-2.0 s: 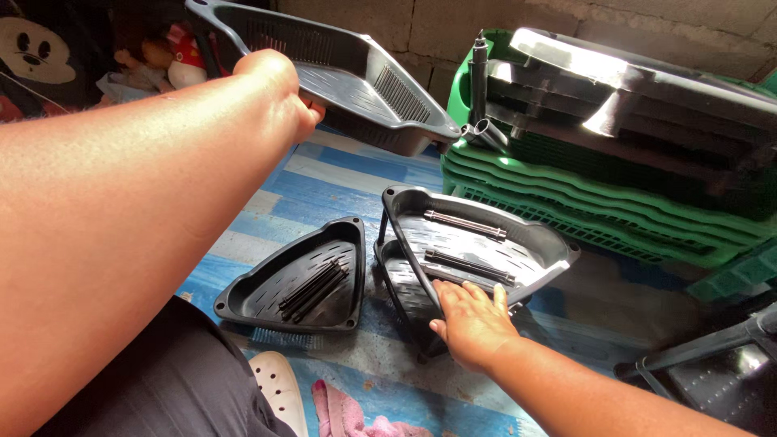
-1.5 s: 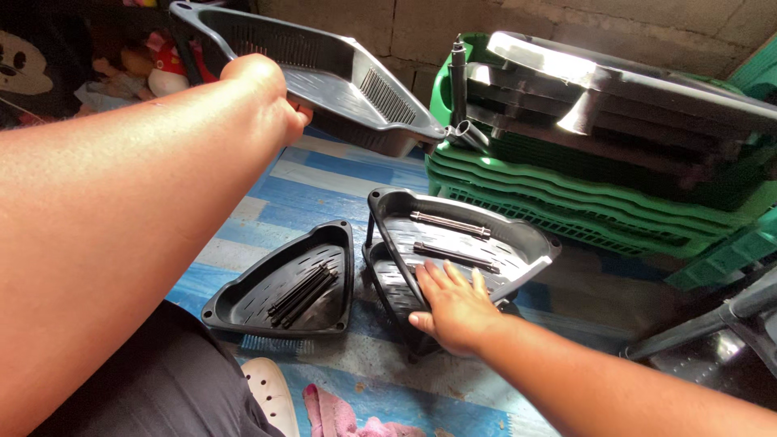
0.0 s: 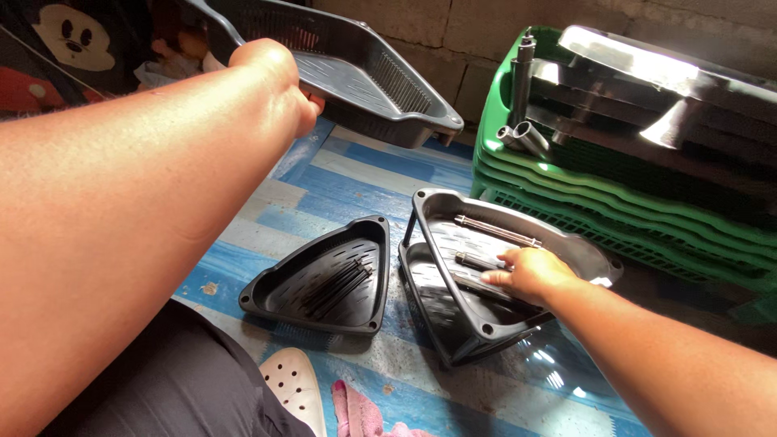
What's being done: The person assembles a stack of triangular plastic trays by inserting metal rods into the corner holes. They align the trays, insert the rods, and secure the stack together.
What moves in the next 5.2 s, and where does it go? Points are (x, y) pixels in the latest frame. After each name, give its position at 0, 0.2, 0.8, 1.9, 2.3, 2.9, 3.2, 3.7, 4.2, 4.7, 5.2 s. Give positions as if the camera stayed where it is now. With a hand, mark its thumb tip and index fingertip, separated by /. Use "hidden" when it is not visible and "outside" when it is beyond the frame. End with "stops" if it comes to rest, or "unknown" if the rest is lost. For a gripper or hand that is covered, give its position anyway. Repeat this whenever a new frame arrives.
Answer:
dark slotted rectangular basket tray: (330, 73) (336, 72) (342, 80) (325, 65) (331, 73) (307, 122) (311, 157) (310, 247) (296, 233) stops
black connecting rod: (488, 265) (490, 275) (496, 233) (502, 236) (479, 203) (455, 193) (441, 175) (445, 177) (447, 171) (444, 164) (432, 159)
black connecting rod: (476, 285) (476, 285) (489, 255) (490, 255) (494, 260) stops
left hand: (290, 21)/(276, 29) (294, 21)/(278, 29) (301, 22)/(279, 28) (285, 7)/(259, 17) (283, 18)/(260, 31) (262, 39)/(238, 51) (301, 87)/(270, 87) (372, 206)/(344, 187) (421, 235)/(398, 201) (436, 257)/(430, 213) (437, 257)/(431, 215)
right hand: (485, 281)/(502, 257) (493, 305)/(502, 273) (508, 261)/(507, 247) (502, 254)/(512, 241) (487, 228)/(495, 214) (465, 196)/(476, 192) (451, 173)/(461, 167) (455, 182)/(461, 173) (458, 174)/(464, 165) (449, 166)/(455, 157) (428, 155)/(449, 145)

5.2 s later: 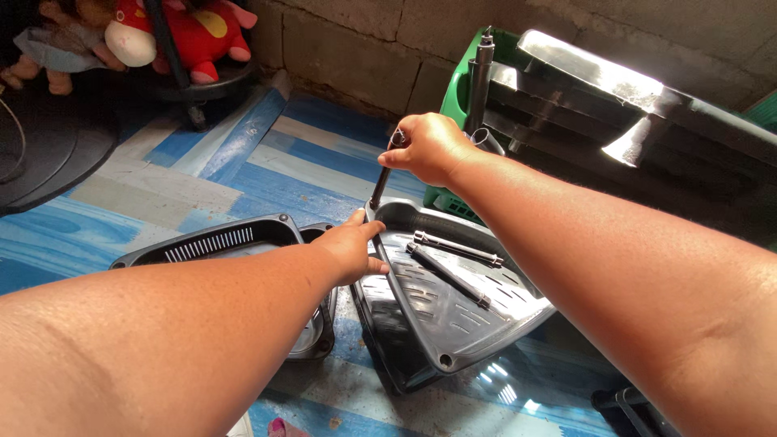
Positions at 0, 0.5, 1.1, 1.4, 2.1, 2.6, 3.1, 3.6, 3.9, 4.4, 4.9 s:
left hand: (389, 275)/(382, 226) (386, 275)/(381, 227) (386, 276)/(382, 228) (386, 275)/(382, 228) (388, 161)/(389, 157) (396, 165)/(388, 162) (393, 165)/(390, 164) (400, 172)/(381, 153) (398, 173)/(382, 161) (387, 174)/(387, 168) (390, 178)/(396, 167)
right hand: (381, 163)/(402, 153) (383, 147)/(408, 143) (373, 156)/(408, 149) (373, 158)/(407, 151) (381, 122)/(386, 123) (381, 128)/(389, 129) (380, 124)/(397, 136) (393, 142)/(395, 123) (392, 146)/(396, 129) (380, 148)/(400, 140) (400, 255)/(399, 223)

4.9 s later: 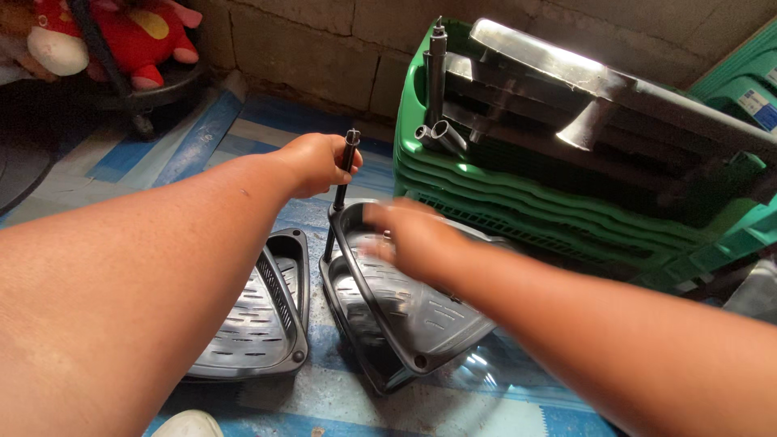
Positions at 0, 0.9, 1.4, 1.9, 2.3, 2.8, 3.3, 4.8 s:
black connecting rod: (345, 170) (364, 165) (365, 166) (384, 166) stops
black connecting rod: (420, 271) (420, 271) (420, 271) (420, 271) (413, 265) (418, 277) (439, 246) (462, 250)
left hand: (352, 180)/(357, 168) (350, 195)/(331, 193) (343, 199)/(336, 192) (363, 229)/(328, 179) (377, 259)/(373, 214) (388, 274)/(378, 241) (425, 254)/(422, 230) (482, 189)/(465, 179)
right hand: (367, 257)/(364, 225) (384, 351)/(385, 322) (389, 353)/(396, 332) (385, 356)/(392, 327) (428, 292)/(432, 266) (447, 295)/(443, 277) (457, 273)/(451, 258) (468, 244)/(459, 225)

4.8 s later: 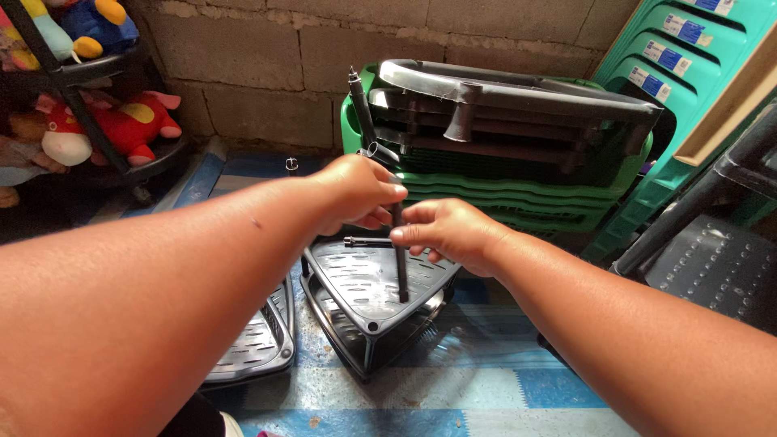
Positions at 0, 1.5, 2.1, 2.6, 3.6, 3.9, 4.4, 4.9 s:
black connecting rod: (399, 243) (488, 212) (486, 213) (486, 213) (483, 211) (481, 211) (482, 204) (480, 214)
left hand: (401, 192)/(394, 187) (368, 373)/(387, 338) (368, 372)/(386, 338) (367, 370)/(386, 337) (336, 329)/(343, 302) (339, 331)/(343, 302) (353, 331)/(350, 304) (356, 330)/(347, 306)
right hand: (396, 236)/(395, 224) (480, 213)/(493, 211) (483, 214)/(486, 207) (481, 215)/(493, 208) (482, 209)/(493, 200) (481, 209)/(495, 200) (485, 197)/(492, 181) (466, 193)/(475, 171)

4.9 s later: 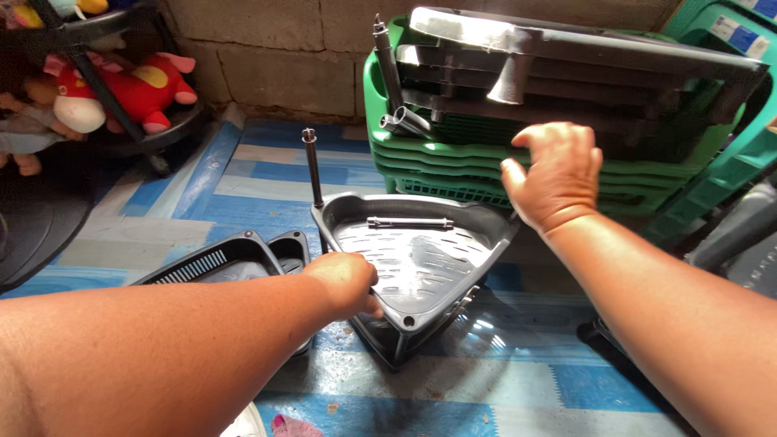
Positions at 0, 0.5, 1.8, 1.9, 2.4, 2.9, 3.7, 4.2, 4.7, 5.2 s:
two-tier triangular tray rack: (409, 257) (402, 257) (403, 314) stops
black connecting rod: (410, 222) (408, 223) (399, 235) (403, 239) (415, 275) (423, 285) (429, 289) stops
left hand: (378, 318)/(368, 291) (366, 294)/(351, 270) (383, 187)/(380, 186) (393, 187)/(387, 182) (428, 229)/(426, 216) (441, 256)/(431, 230) (452, 272)/(440, 251) (457, 279)/(440, 259) (446, 284)/(443, 263) (451, 291)/(440, 262)
right hand: (506, 169)/(519, 143) (435, 246)/(432, 217) (407, 258)/(408, 248) (402, 257)/(403, 248) (408, 288)/(410, 275) (413, 292)/(422, 284) (421, 307)/(427, 289) (426, 314)/(421, 291) (423, 313)/(434, 299) (429, 318)/(419, 293)

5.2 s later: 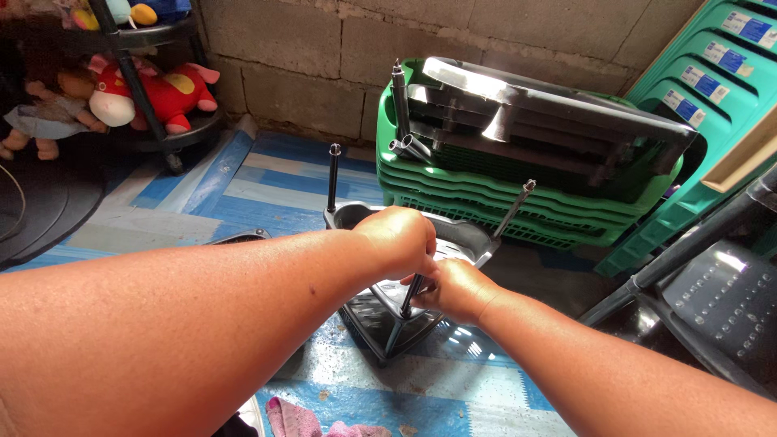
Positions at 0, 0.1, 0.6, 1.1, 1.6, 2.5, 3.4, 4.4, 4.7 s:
two-tier triangular tray rack: (398, 285) (398, 285) (398, 285) (398, 285) (400, 274) (439, 259) (401, 257) stops
black connecting rod: (416, 280) (415, 281) (415, 280) (412, 283) (413, 283) (413, 287) (417, 296) stops
left hand: (434, 279)/(426, 257) (432, 277)/(427, 256) (428, 275)/(431, 260) (429, 278)/(425, 260) (431, 281)/(425, 258) (428, 283)/(425, 257) (384, 315)/(387, 291) (378, 323)/(377, 311) (377, 323)/(377, 308)
right hand: (414, 306)/(406, 286) (412, 307)/(407, 291) (407, 306)/(411, 292) (407, 312)/(397, 294) (404, 315)/(403, 299) (399, 329)/(401, 298) (409, 339)/(398, 304) (402, 327)/(407, 314) (413, 334)/(403, 314)

